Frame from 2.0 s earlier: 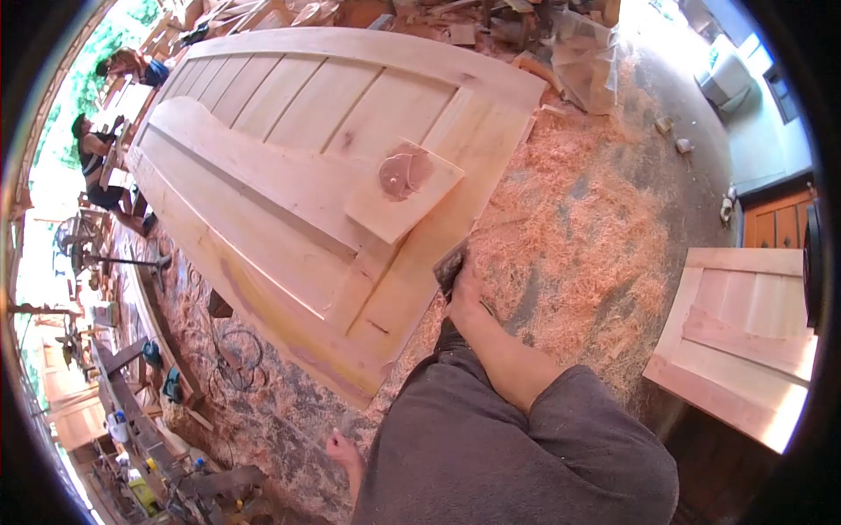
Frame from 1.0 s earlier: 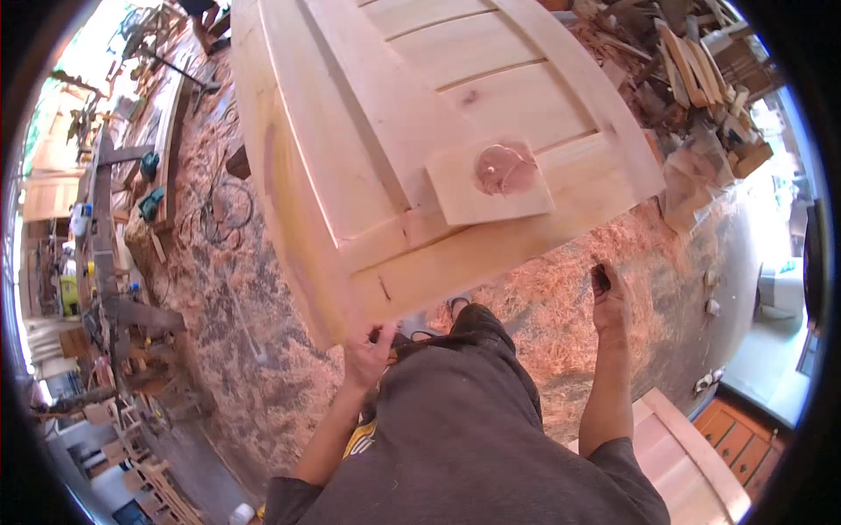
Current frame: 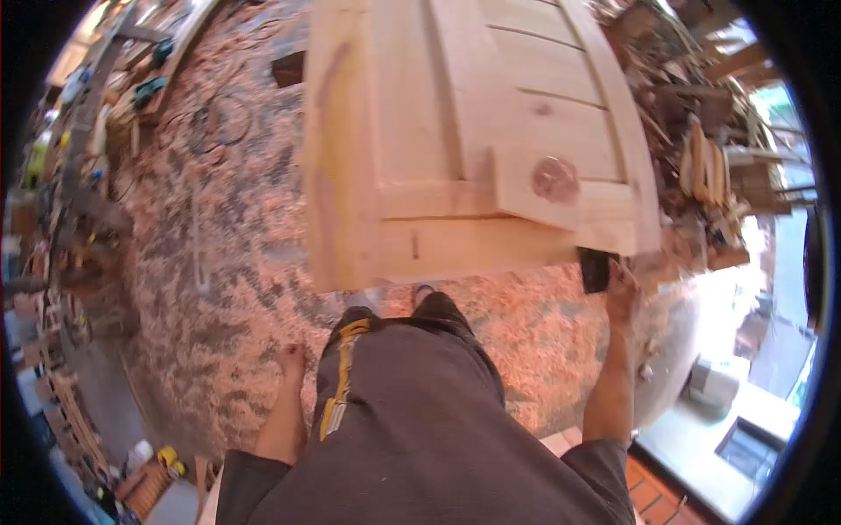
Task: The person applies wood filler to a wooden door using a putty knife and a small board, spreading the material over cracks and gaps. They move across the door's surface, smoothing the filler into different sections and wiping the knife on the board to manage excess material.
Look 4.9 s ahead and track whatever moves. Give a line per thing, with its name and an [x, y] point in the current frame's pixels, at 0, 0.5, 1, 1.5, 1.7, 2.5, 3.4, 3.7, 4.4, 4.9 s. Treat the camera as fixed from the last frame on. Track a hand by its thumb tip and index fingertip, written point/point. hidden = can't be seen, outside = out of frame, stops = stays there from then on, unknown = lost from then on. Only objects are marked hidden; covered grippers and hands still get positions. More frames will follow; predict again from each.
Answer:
metal putty knife: [594, 269] [582, 258] [501, 275] [316, 201] [317, 197] [336, 203] [312, 215] [322, 196] [322, 227] [327, 231]
left hand: [299, 339]/[301, 347] [314, 316]/[316, 319] [309, 335]/[309, 336] [307, 329]/[312, 331] [342, 376]/[346, 379] [315, 353]/[319, 354] [314, 360]/[318, 361] [312, 360]/[316, 361] [311, 353]/[315, 355] [310, 352]/[313, 354]
right hand: [612, 261]/[618, 259] [581, 265]/[579, 249] [510, 274]/[503, 252] [342, 204]/[316, 205] [343, 203]/[318, 210] [359, 216]/[336, 218] [330, 230]/[314, 225] [338, 200]/[319, 197] [341, 226]/[331, 229] [352, 250]/[322, 242]

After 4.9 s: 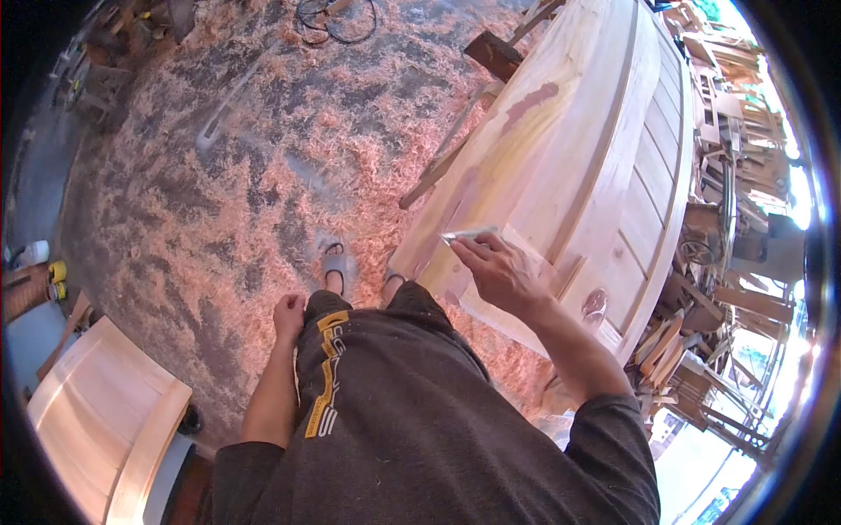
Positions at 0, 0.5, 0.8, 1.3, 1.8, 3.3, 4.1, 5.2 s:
metal putty knife: [468, 236] [459, 261] [463, 241] [439, 278] [442, 262] [445, 282] [445, 300] [600, 315]
left hand: [301, 296]/[299, 298] [297, 290]/[297, 292] [294, 291]/[293, 293] [283, 282]/[283, 285] [292, 287]/[290, 290] [280, 278]/[280, 281] [273, 262]/[271, 261] [384, 246]/[386, 248]
right hand: [475, 269]/[457, 242] [470, 286]/[459, 266] [461, 270]/[450, 243] [437, 301]/[430, 274] [462, 289]/[442, 271] [429, 314]/[428, 281] [431, 332]/[428, 304] [601, 320]/[600, 308]

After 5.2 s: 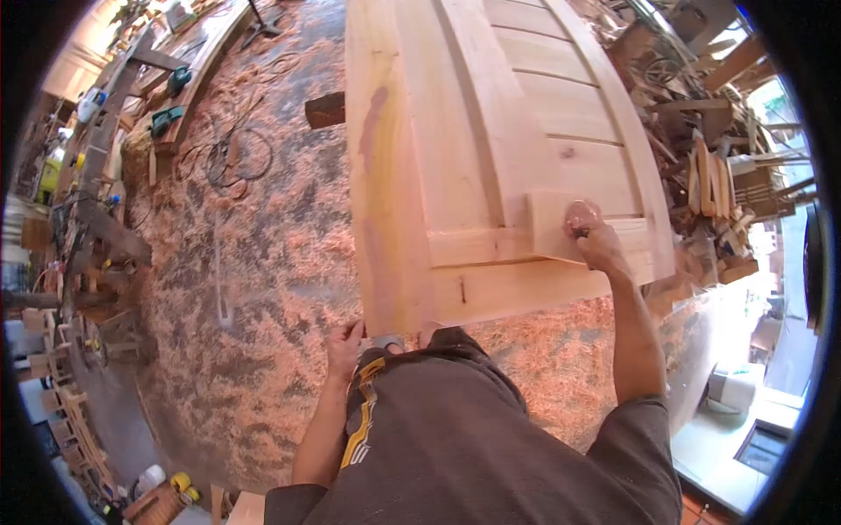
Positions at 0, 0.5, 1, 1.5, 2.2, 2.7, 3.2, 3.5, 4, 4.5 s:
metal putty knife: [580, 231] [444, 243] [433, 252] [417, 241] [433, 243] [435, 269] [427, 265] [424, 271] [416, 292] [417, 257]
left hand: [357, 323]/[363, 322] [345, 327]/[351, 327] [296, 349]/[299, 356] [306, 336]/[310, 341] [312, 330]/[316, 334] [313, 337]/[316, 342] [315, 333]/[317, 337] [313, 337]/[315, 342] [311, 339]/[314, 343] [305, 344]/[309, 350]
right hand: [582, 235]/[576, 224] [461, 268]/[442, 247] [442, 272]/[429, 257] [419, 255]/[411, 245] [444, 269]/[423, 253] [445, 290]/[430, 276] [441, 289]/[428, 273] [441, 293]/[422, 275] [437, 295]/[423, 283] [435, 269]/[418, 252]

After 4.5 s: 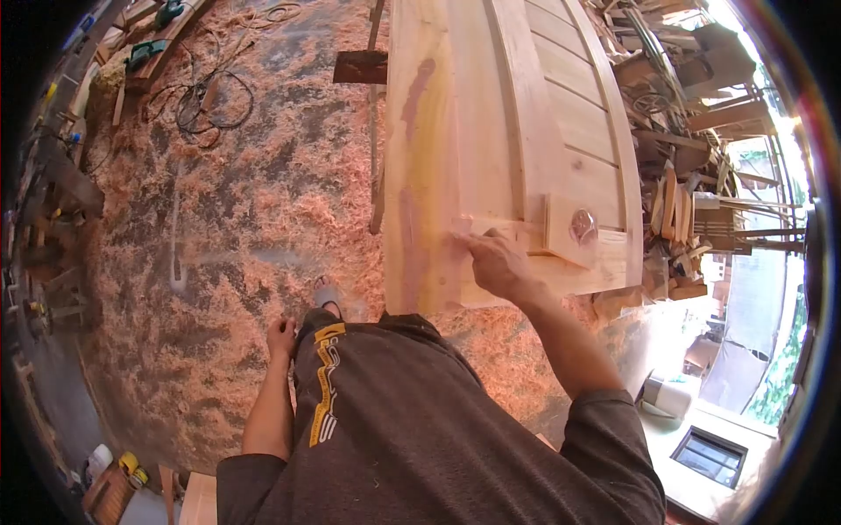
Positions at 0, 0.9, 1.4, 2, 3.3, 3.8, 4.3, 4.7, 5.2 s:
metal putty knife: [460, 238] [558, 242] [597, 257] [567, 281] [415, 313] [412, 314] [407, 302] [424, 287] [413, 280]
left hand: [291, 317]/[292, 323] [298, 314]/[298, 316] [308, 325]/[303, 329] [239, 302]/[240, 304] [513, 136]/[515, 107] [516, 136]/[518, 105] unknown
right hand: [479, 252]/[461, 233] [559, 254]/[546, 236] [602, 250]/[596, 239] [580, 289]/[574, 273] [385, 310]/[410, 300] [381, 306]/[405, 297] [383, 310]/[404, 298] [398, 288]/[420, 294] [387, 262]/[411, 271]

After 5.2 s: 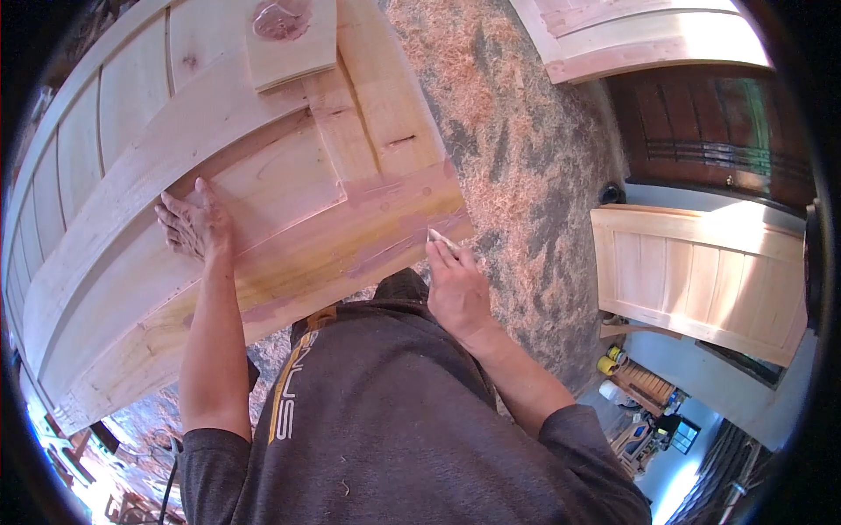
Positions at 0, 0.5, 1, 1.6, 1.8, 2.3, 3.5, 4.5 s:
metal putty knife: [444, 240] [472, 227] [483, 217] [481, 222] [480, 224] [482, 216] [486, 210] [468, 230]
right hand: [437, 276]/[434, 245] [486, 256]/[474, 234] [489, 250]/[474, 229] [480, 257]/[466, 232] [479, 258]/[465, 234] [496, 246]/[480, 225] [502, 241]/[490, 211] [465, 265]/[457, 237]

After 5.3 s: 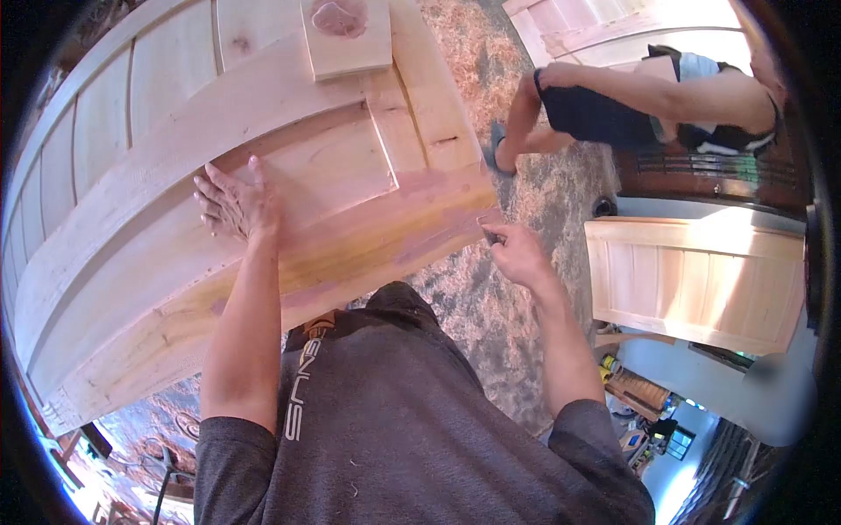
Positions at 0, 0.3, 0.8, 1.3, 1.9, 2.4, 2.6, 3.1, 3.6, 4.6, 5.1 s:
metal putty knife: [489, 234] [450, 251] [474, 234] [460, 248] [437, 243] [409, 263] [402, 272] [465, 257] [402, 270] [464, 233] [456, 238]
right hand: [496, 247]/[486, 227] [477, 270]/[461, 248] [480, 263]/[469, 239] [455, 282]/[444, 257] [453, 276]/[450, 247] [408, 297]/[406, 267] [403, 303]/[395, 273] [468, 266]/[460, 245] [424, 298]/[411, 274] [486, 272]/[477, 248] [451, 272]/[455, 241]

